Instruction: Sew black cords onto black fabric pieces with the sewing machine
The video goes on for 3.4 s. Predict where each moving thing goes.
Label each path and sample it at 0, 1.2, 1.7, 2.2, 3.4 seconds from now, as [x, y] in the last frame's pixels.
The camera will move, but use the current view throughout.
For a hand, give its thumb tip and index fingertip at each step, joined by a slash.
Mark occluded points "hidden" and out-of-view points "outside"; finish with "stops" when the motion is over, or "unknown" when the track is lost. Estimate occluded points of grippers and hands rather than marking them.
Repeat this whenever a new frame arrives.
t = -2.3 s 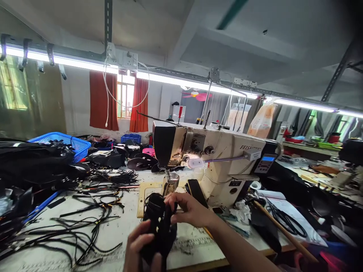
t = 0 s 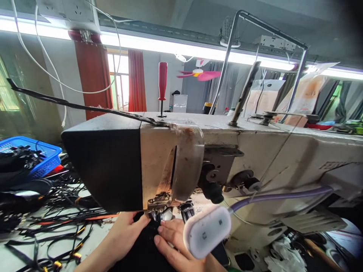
black fabric piece with gold zipper: [143, 249] [140, 249] [141, 249] [150, 249] [150, 251]
left hand: [154, 212]/[159, 214] [151, 218]/[150, 222] [147, 213]/[145, 220] [146, 252]/[159, 242] [136, 235]/[155, 227]
right hand: [162, 245]/[155, 243] [165, 246]/[160, 246] [168, 247]/[162, 247] [166, 242]/[164, 249] [170, 235]/[158, 227]

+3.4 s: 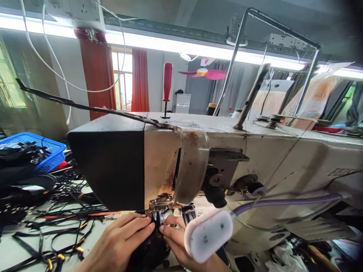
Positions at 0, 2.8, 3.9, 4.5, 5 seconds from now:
left hand: [137, 233]/[156, 227] outside outside outside outside

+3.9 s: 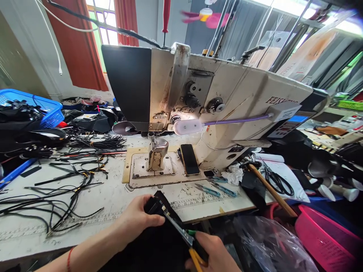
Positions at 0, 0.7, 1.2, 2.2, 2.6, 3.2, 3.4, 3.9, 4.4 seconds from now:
black fabric piece with gold zipper: [157, 238] [156, 240] [155, 242] [140, 232] [149, 237] [154, 242] [155, 241] [154, 237] [156, 236]
scissors with green and yellow handles: [189, 240] [186, 238] [186, 238] [184, 200] [182, 205] [190, 199] [188, 199] [196, 205] [201, 202]
left hand: [165, 221]/[163, 209] [164, 218]/[164, 215] [164, 217]/[161, 216] [150, 187]/[153, 180] [153, 219]/[150, 212] [157, 221]/[159, 215] [159, 221]/[159, 216] [159, 221]/[159, 214] [164, 219]/[164, 211]
right hand: [188, 259]/[201, 253] [190, 259]/[195, 248] [185, 257]/[190, 245] [171, 221]/[178, 205] [170, 219]/[176, 210] [203, 198]/[201, 193] [201, 197]/[205, 195] [206, 208]/[207, 206] [210, 203]/[211, 201]

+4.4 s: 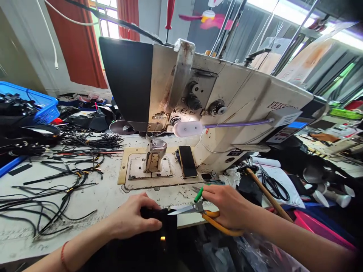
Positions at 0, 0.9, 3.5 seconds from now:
black fabric piece with gold zipper: [150, 242] [149, 243] outside
scissors with green and yellow handles: [199, 206] [199, 218] [184, 257]
left hand: [160, 224]/[160, 215] [162, 227]/[160, 226] outside
right hand: [208, 207]/[209, 205] [211, 219]/[209, 221] outside

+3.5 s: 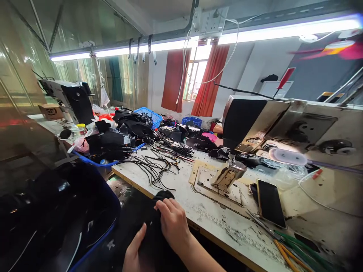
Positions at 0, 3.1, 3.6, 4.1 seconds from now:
black fabric piece with gold zipper: [153, 234] hidden hidden [145, 229]
right hand: [163, 207]/[156, 211] [237, 231]/[245, 219] [204, 228]/[199, 217] [152, 210]/[151, 213]

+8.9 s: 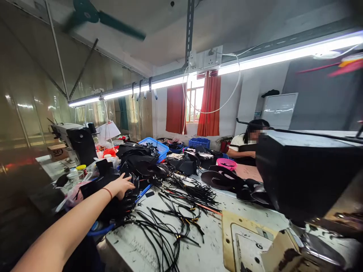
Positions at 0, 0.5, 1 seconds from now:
black fabric piece with gold zipper: [122, 200] [206, 267] outside
left hand: [131, 192]/[134, 187] outside unknown

